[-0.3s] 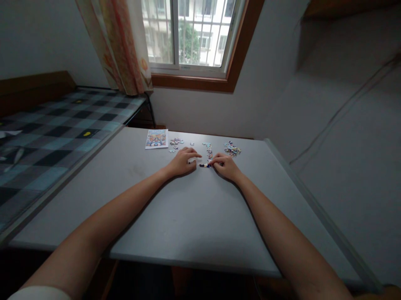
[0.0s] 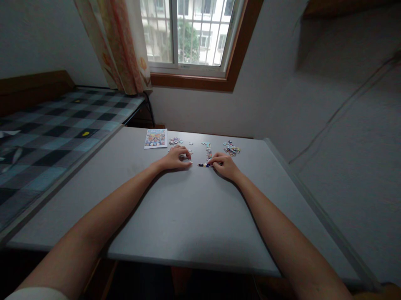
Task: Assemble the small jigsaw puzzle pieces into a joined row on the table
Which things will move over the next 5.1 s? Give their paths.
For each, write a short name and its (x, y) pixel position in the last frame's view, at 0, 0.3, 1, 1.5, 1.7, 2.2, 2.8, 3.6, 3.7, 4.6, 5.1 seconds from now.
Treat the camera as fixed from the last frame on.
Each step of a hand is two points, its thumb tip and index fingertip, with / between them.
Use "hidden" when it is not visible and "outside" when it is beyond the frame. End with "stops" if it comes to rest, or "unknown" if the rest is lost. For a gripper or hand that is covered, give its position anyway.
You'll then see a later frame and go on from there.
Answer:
dark blue and cream jigsaw piece: hidden (189, 162) (196, 164) stops
left hand: (191, 165)/(189, 161) (191, 165)/(190, 163) (196, 165)/(195, 162) (195, 163)/(198, 163) (194, 165)/(198, 167) (194, 166)/(198, 170) (195, 166)/(197, 170) (194, 164)/(205, 162) (191, 159)/(200, 155) (176, 149)/(173, 144) (169, 149)/(171, 144)

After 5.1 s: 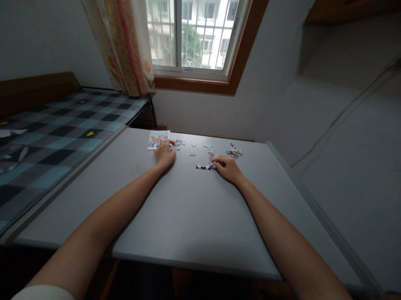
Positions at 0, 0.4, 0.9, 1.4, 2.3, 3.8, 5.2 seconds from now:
purple and white jigsaw piece: (178, 148) (178, 148) (178, 148) (178, 148) (180, 151) (191, 154) (194, 164)
left hand: (171, 151)/(174, 145) (177, 151)/(176, 147) (179, 151)/(177, 149) (172, 150)/(176, 147) (175, 151)/(179, 148) (188, 153)/(188, 153) (194, 166)/(194, 165)

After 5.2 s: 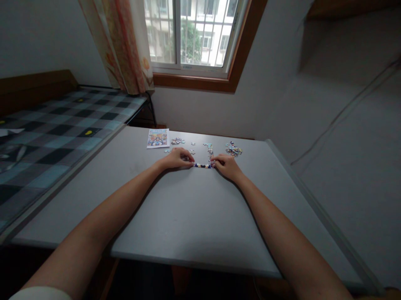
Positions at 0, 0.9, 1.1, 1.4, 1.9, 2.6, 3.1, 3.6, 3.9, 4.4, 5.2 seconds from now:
right hand: (215, 162)/(210, 162) (215, 162)/(210, 163) (215, 162)/(210, 163) (214, 163)/(209, 163) (213, 164)/(209, 163) (213, 164)/(209, 163) (213, 164)/(209, 163) (213, 164)/(209, 163) (213, 164)/(209, 163) (215, 161)/(210, 160) (220, 159)/(215, 156)

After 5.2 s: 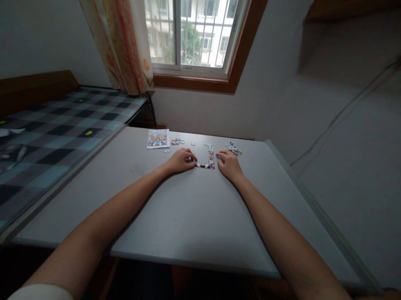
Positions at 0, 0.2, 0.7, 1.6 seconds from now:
left hand: (195, 164)/(197, 162) (196, 164)/(198, 161) (197, 164)/(200, 163) (195, 163)/(186, 164)

